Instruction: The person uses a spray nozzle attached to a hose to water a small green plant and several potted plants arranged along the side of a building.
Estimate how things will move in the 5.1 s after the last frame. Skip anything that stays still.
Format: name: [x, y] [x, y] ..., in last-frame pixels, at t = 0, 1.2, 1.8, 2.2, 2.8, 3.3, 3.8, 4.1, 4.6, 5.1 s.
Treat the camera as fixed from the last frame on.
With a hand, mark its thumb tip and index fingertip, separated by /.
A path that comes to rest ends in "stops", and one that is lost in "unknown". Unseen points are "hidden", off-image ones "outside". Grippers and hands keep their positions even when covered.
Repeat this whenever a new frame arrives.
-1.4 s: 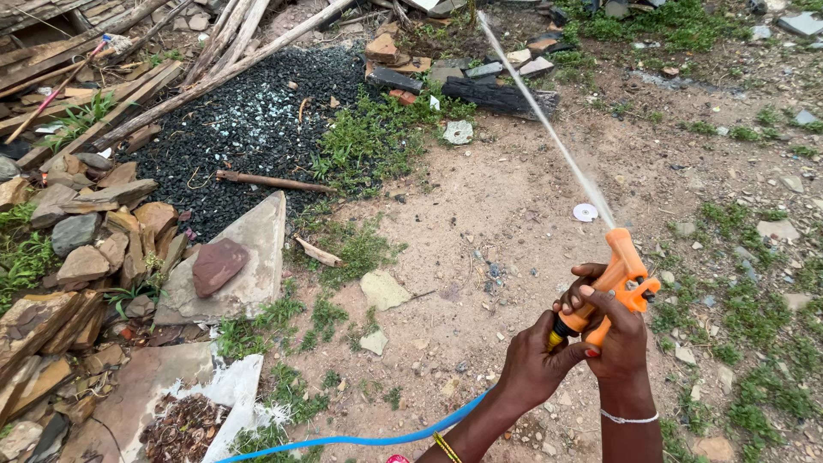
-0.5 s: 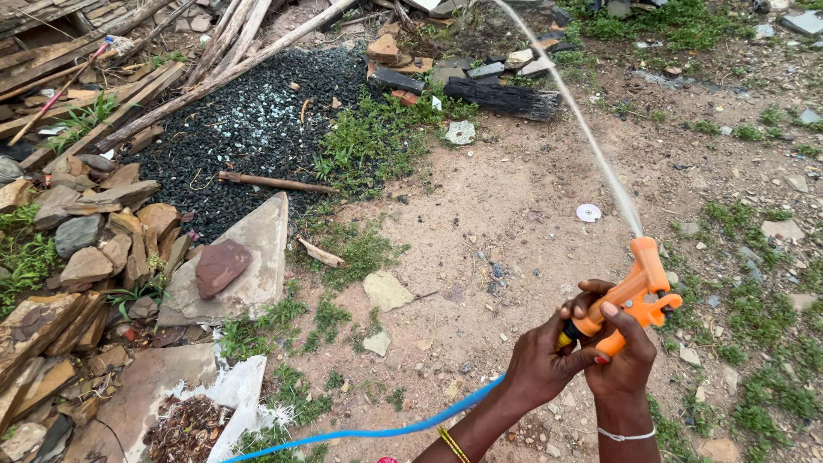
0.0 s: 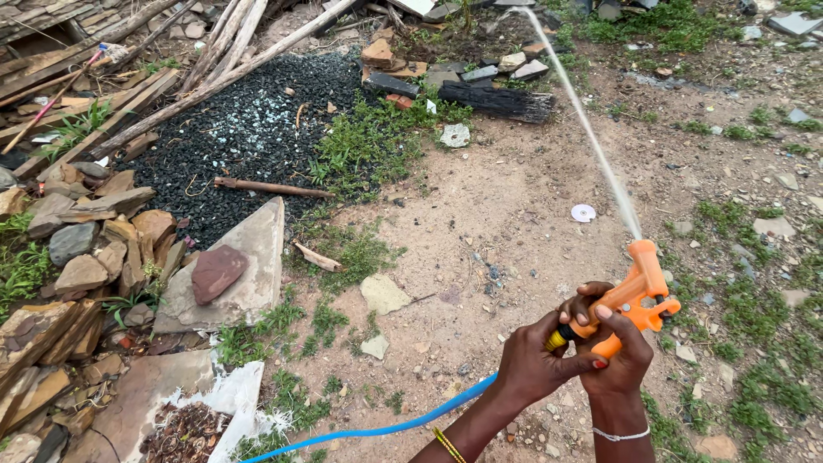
orange spray nozzle: [630, 295] [752, 321] [769, 333] [782, 337] [768, 339] [750, 334] [730, 329] [726, 327] [724, 327] [753, 308]
blue garden hose: [381, 432] [443, 407] [431, 413] [432, 418] [431, 425] [430, 417] [441, 424] [433, 424] [434, 425] [417, 407]
left hand: [603, 367]/[574, 326] [683, 391]/[660, 305] [691, 406]/[664, 321] [680, 415]/[656, 341] [690, 417]/[662, 340] [671, 405]/[642, 343] [667, 401]/[648, 340] [666, 399]/[646, 340] [670, 402]/[647, 335] [685, 384]/[655, 302]
right hand: [606, 314]/[582, 291] [708, 341]/[693, 313] [715, 353]/[699, 325] [723, 364]/[706, 334] [715, 362]/[698, 335] [719, 335]/[727, 310] [695, 331]/[706, 302] [688, 328]/[701, 302] [685, 331]/[699, 302] [687, 328]/[692, 287]

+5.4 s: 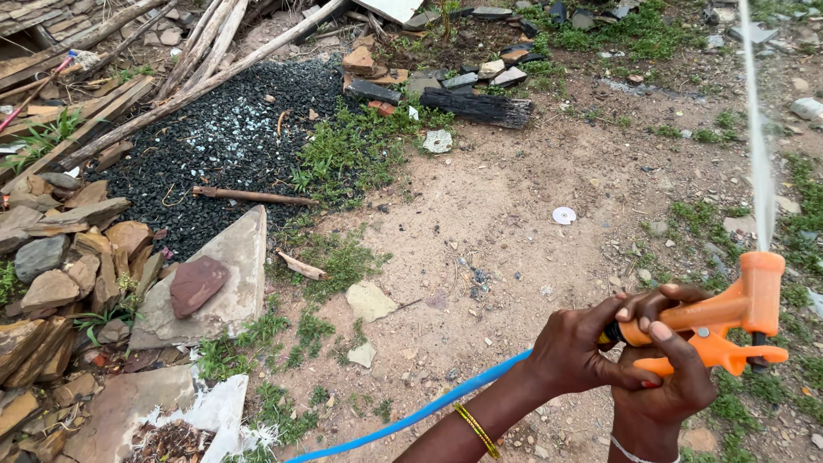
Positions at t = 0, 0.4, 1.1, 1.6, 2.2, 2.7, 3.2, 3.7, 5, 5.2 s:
orange spray nozzle: [719, 313] [726, 317] [739, 320] [726, 320] [696, 312] [685, 312] [707, 320] [702, 324] [688, 320] [698, 319]
blue garden hose: [411, 419] [408, 412] [421, 412] [417, 410] [432, 422] [433, 421] [413, 414] [422, 417] [407, 425] [396, 417]
left hand: [659, 391]/[632, 301] [657, 396]/[632, 301] [665, 398]/[640, 306] [660, 396]/[638, 313] [643, 384]/[621, 317] [634, 382]/[609, 315] [647, 394]/[623, 313] [640, 395]/[625, 312] [634, 390]/[614, 308] [639, 392]/[622, 304]
right hand: [663, 335]/[666, 302] [662, 344]/[667, 306] [672, 342]/[679, 307] [664, 339]/[674, 306] [649, 328]/[653, 299] [639, 328]/[648, 293] [650, 340]/[657, 309] [648, 344]/[655, 314] [632, 347]/[650, 303] [634, 348]/[654, 305]

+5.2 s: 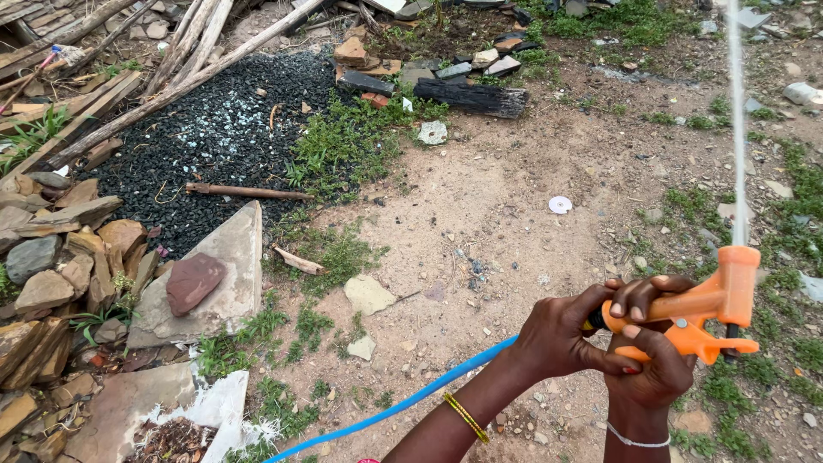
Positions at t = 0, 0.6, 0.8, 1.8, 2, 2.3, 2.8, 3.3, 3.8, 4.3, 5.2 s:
orange spray nozzle: [697, 304] [685, 304] [682, 305] [674, 302] [665, 296] [632, 258] [549, 247] [493, 260] [473, 271] [524, 260] [610, 258]
blue garden hose: [399, 408] [402, 414] [395, 416] [388, 429] [382, 435] [348, 435] [268, 449] [197, 462] outside outside [270, 453]
left hand: [639, 376]/[622, 290] [627, 374]/[612, 292] [627, 376]/[610, 294] [620, 370]/[608, 335] [617, 363]/[600, 336] [596, 315]/[585, 299] [533, 308]/[522, 280] [481, 324]/[477, 293] [458, 331]/[458, 306] [500, 321]/[498, 293] [589, 329]/[559, 301]
right hand: [635, 333]/[654, 291] [625, 335]/[647, 288] [622, 335]/[645, 288] [623, 332]/[642, 286] [619, 325]/[634, 278] [593, 283]/[608, 238] [523, 278]/[519, 232] [470, 296]/[467, 251] [447, 294]/[450, 256] [500, 293]/[498, 238] [591, 290]/[585, 235]

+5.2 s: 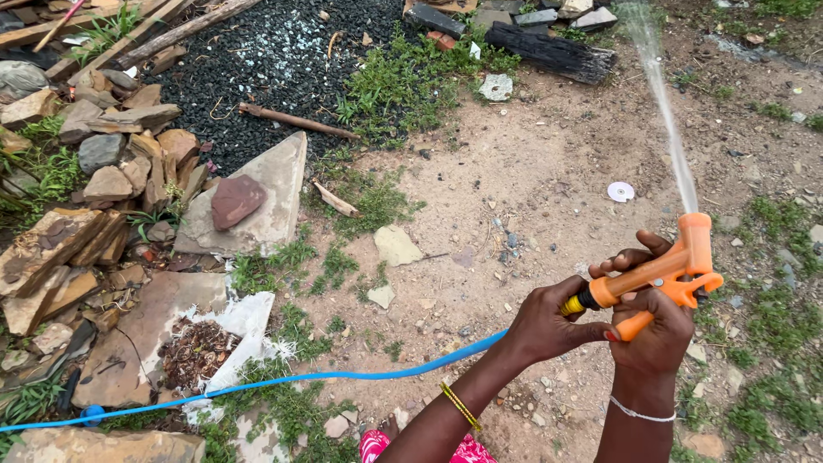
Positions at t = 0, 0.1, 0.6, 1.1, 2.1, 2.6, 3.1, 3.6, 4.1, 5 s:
orange spray nozzle: [666, 269] [670, 271] [683, 269] [683, 263] [645, 264] [632, 240] [646, 253] [642, 249] stops
blue garden hose: [267, 382] [273, 384] [283, 389] [278, 385] [256, 387] [247, 389] [236, 389] [237, 385] [246, 386] [245, 381]
left hand: [618, 339]/[592, 301] [622, 341]/[596, 302] [634, 342]/[602, 306] [630, 328]/[597, 295] [600, 340]/[575, 299] [593, 318]/[567, 276] [591, 327]/[572, 268] [596, 324]/[567, 255] [592, 327]/[571, 272] [590, 323]/[571, 267]
right hand: [633, 300]/[643, 236] [640, 299]/[650, 236] [650, 295]/[666, 237] [643, 289]/[667, 230] [610, 290]/[635, 233] [585, 279]/[599, 219] [593, 294]/[610, 237] stops

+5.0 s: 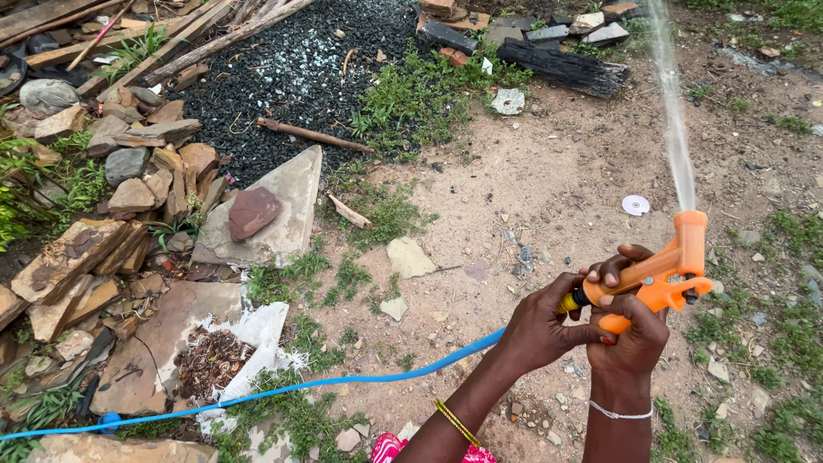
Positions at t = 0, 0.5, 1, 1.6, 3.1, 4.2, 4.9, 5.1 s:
orange spray nozzle: [660, 266] [660, 239] [652, 237] [648, 246] [639, 251] [637, 245] [657, 253] [654, 253]
blue garden hose: [267, 392] [260, 392] [252, 391] [252, 393] [251, 396] [252, 401] stops
left hand: [611, 340]/[590, 283] [613, 317]/[584, 255] [595, 314]/[577, 246] [603, 320]/[577, 256] [593, 324]/[575, 268] [597, 319]/[574, 270] [599, 323]/[583, 260] [604, 327]/[583, 260]
right hand: [612, 308]/[625, 250] [609, 280]/[625, 223] [598, 279]/[620, 218] [598, 285]/[617, 226] [590, 290]/[606, 234] [587, 286]/[605, 230] [599, 289]/[626, 233] [597, 296]/[622, 234]

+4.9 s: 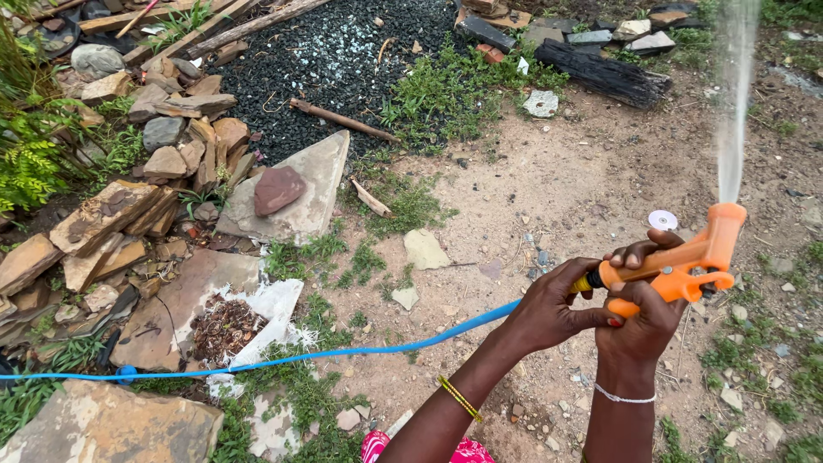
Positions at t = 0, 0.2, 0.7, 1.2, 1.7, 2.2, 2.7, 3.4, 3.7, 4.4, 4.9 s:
orange spray nozzle: [685, 258] [683, 258] [644, 248] [591, 233] [602, 249] [675, 258] outside outside outside outside [786, 314]
blue garden hose: [273, 361] [275, 360] [260, 350] [284, 329] [326, 325] [346, 343] [399, 343] [426, 359] [418, 357] [400, 366] [386, 379]
left hand: [617, 324]/[607, 261] [622, 327]/[607, 260] [592, 317]/[580, 261] [547, 303]/[542, 254] [551, 314]/[550, 263] [614, 331]/[604, 270] [759, 409]/[742, 314] [783, 427]/[764, 332] [774, 431]/[760, 332] [746, 417]/[729, 339] [726, 387]/[685, 319]
right hand: [621, 289]/[656, 235] [618, 295]/[652, 235] [588, 287]/[618, 223] [546, 261]/[571, 210] [551, 273]/[590, 221] [610, 290]/[657, 227] [773, 355]/outside [807, 384]/outside [804, 386]/outside [770, 380]/outside [723, 339]/[769, 277]

